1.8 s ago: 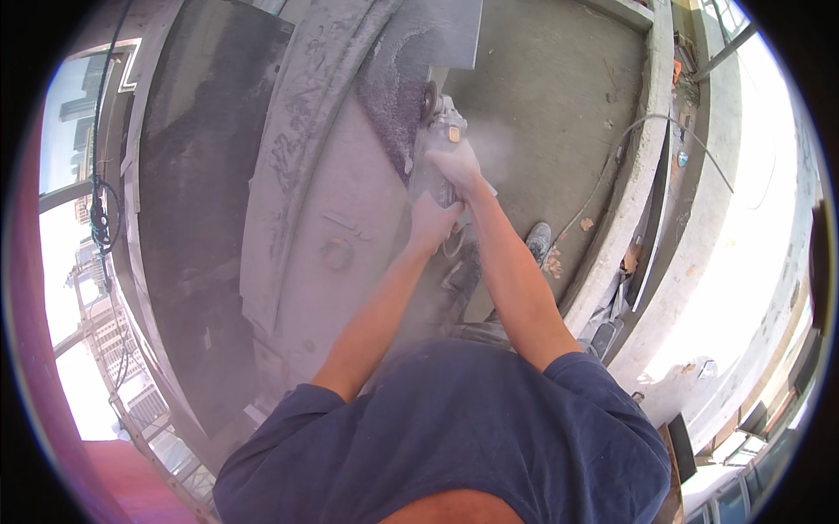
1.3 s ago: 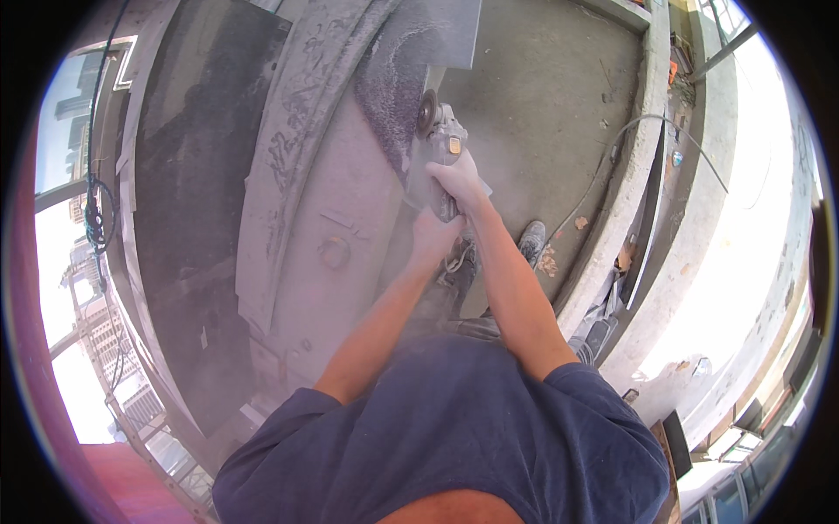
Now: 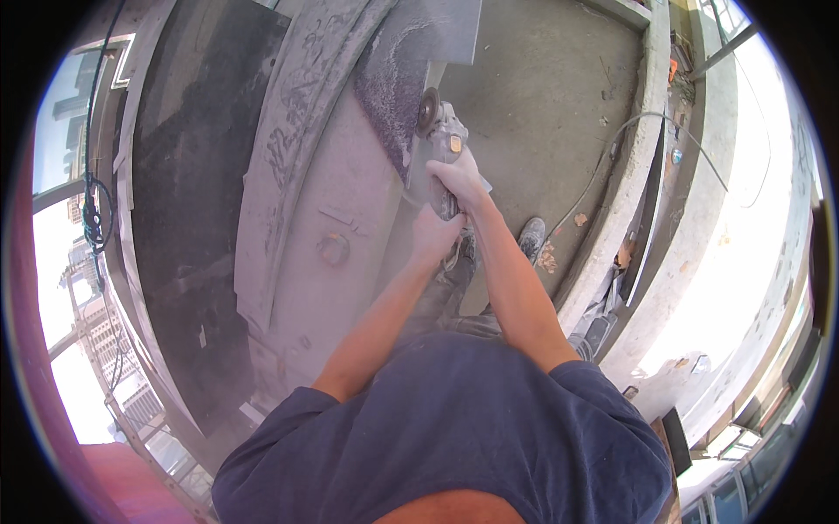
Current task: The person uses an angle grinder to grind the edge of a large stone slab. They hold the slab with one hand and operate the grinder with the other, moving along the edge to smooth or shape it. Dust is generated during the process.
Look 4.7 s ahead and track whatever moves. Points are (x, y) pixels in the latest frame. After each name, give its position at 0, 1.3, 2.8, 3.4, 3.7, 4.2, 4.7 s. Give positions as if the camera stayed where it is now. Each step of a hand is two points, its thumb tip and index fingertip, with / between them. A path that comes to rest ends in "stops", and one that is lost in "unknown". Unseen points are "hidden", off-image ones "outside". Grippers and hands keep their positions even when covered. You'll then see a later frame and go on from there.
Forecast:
left hand: (464, 217)/(450, 216) (463, 226)/(458, 221) (460, 213)/(456, 207) (461, 234)/(456, 228) (461, 232)/(457, 227) (460, 220)/(454, 213) (462, 224)/(458, 217)
right hand: (428, 167)/(435, 145) (426, 174)/(438, 151) (423, 163)/(433, 141) (424, 182)/(440, 164) (426, 181)/(436, 160) (424, 173)/(430, 152) (425, 173)/(437, 149)

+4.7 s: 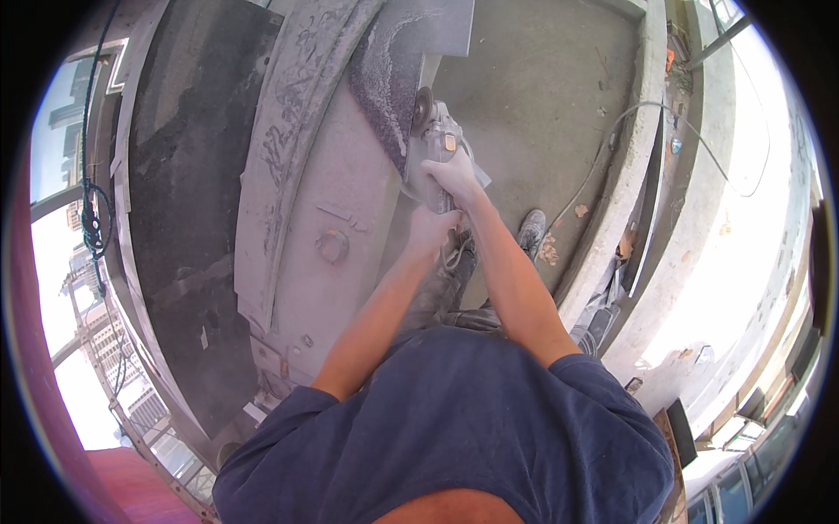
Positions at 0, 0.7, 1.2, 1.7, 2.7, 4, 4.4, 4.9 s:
dusty angle grinder: (439, 151) (440, 160) (438, 157) (439, 156) (440, 169) (441, 170) (441, 185) (523, 197)
left hand: (461, 216)/(457, 209) (462, 228)/(458, 223) (460, 222)/(454, 215) (460, 221)/(455, 214) (461, 234)/(455, 228) (461, 235)/(457, 229) (459, 243)/(455, 240) (506, 263)/(504, 255)
right hand: (423, 166)/(434, 141) (422, 176)/(436, 155) (424, 171)/(432, 149) (424, 170)/(433, 147) (422, 190)/(437, 170) (423, 190)/(440, 168) (426, 206)/(442, 189) (504, 203)/(509, 201)

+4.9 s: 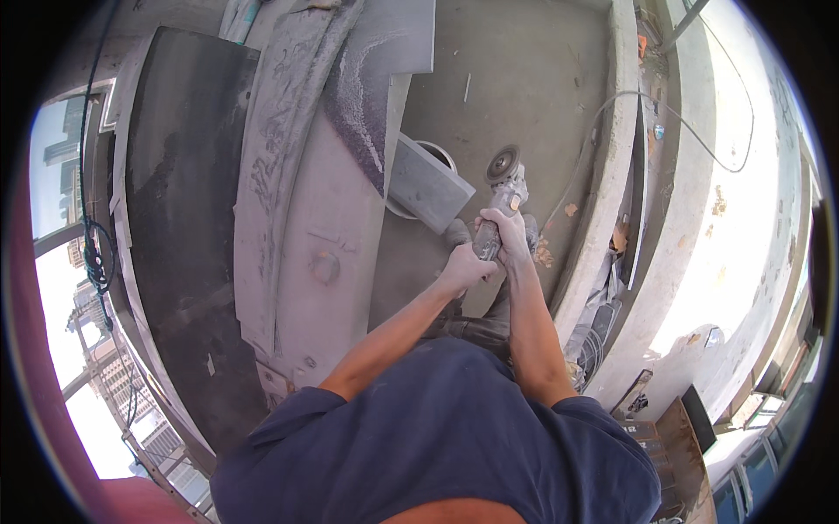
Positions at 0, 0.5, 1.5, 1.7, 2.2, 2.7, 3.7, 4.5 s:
dusty angle grinder: (502, 203) (511, 208) (501, 202) (497, 191) (490, 140) (495, 131) (432, 131) (412, 146)
left hand: (492, 269)/(490, 261) (412, 220)/(411, 230) (345, 182)/(356, 189) (360, 184)/(373, 188) (525, 182)/(518, 184) (539, 118)/(542, 126) (424, 129)/(408, 128) (398, 144)/(387, 143)
right hand: (484, 211)/(490, 208) (499, 212)/(502, 205) (488, 207)/(493, 198) (484, 199)/(489, 189) (484, 160)/(492, 153) (510, 140)/(506, 143) (456, 77)/(432, 118) (433, 97)/(408, 133)

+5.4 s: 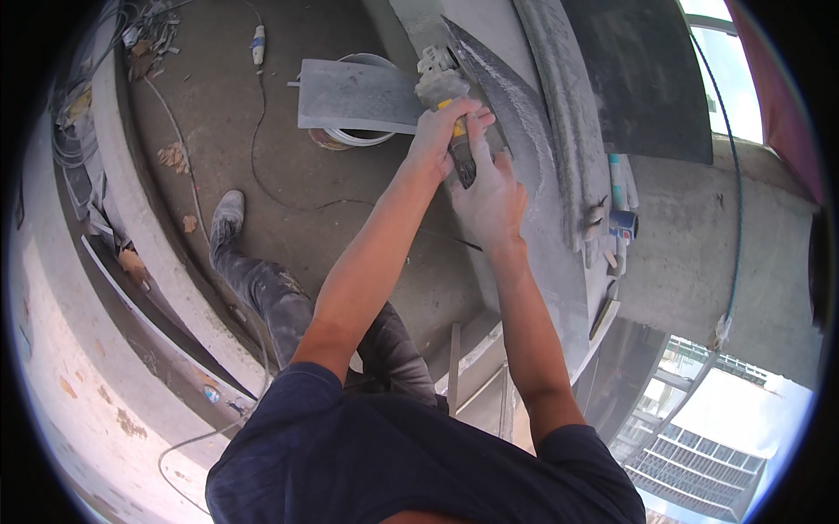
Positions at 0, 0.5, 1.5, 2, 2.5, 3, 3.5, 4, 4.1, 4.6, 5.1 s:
dusty angle grinder: (450, 111) (446, 115) (352, 177) (325, 171) (334, 87) (395, 40) (404, 33) stops
left hand: (472, 102)/(473, 104) (469, 107)/(471, 108) (323, 216)/(314, 217) (245, 157)/(260, 127) (483, 35)/(494, 43) (492, 78)/(534, 96) (485, 78)/(529, 95) (479, 78)/(523, 92) stops
right hand: (456, 183)/(473, 120) (462, 190)/(469, 123) (304, 194)/(333, 195) (330, 142)/(326, 183) (352, 80)/(348, 84) (415, 25)/(410, 44) (421, 20)/(416, 43) stops

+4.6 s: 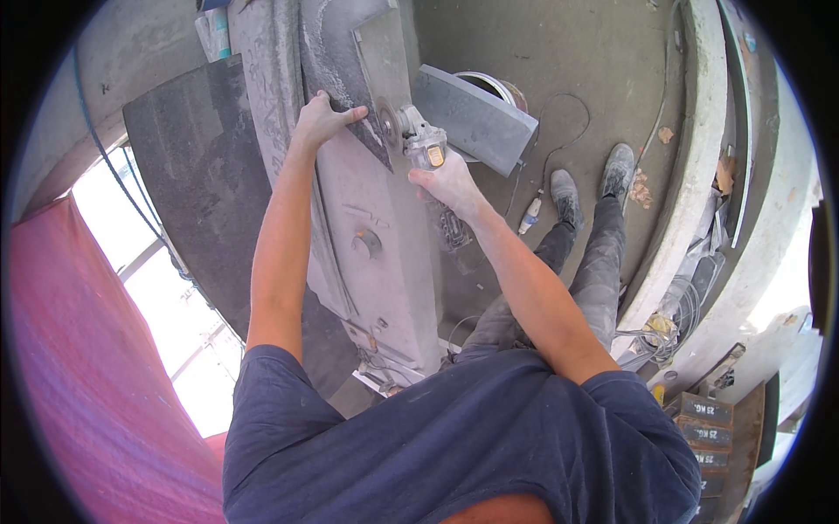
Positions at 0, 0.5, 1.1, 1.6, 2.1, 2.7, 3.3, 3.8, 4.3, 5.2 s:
dusty angle grinder: (427, 164) (428, 161) (430, 156) (428, 151) (428, 152) (425, 146) (420, 136) (418, 139) (423, 150) (427, 169)
right hand: (411, 174)/(417, 158) (412, 172)/(416, 161) (411, 166)/(416, 155) (410, 163)/(413, 154) (410, 165)/(414, 156) (409, 158)/(414, 157) (403, 147)/(408, 145) (403, 151)/(406, 141) (410, 161)/(413, 152) (413, 182)/(416, 175)

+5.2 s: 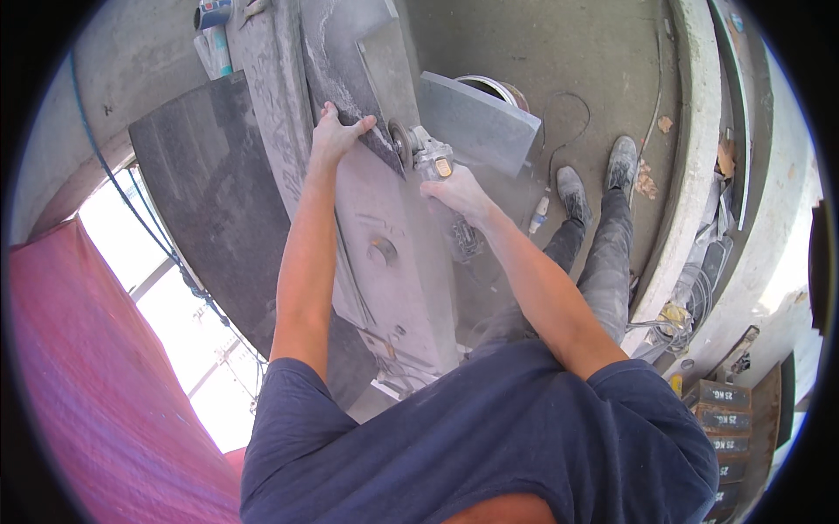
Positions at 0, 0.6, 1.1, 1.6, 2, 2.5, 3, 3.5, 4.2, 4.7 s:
dusty angle grinder: (437, 174) (424, 160) (425, 154) (426, 153) (427, 155) (431, 164) (433, 171) (432, 173) (434, 179) (438, 177)
right hand: (424, 188)/(426, 181) (411, 173)/(412, 164) (411, 169)/(412, 159) (413, 166)/(414, 156) (414, 167)/(414, 160) (417, 178)/(419, 167) (418, 186)/(420, 173) (419, 190)/(421, 176) (425, 195)/(428, 185) (424, 192)/(426, 184)

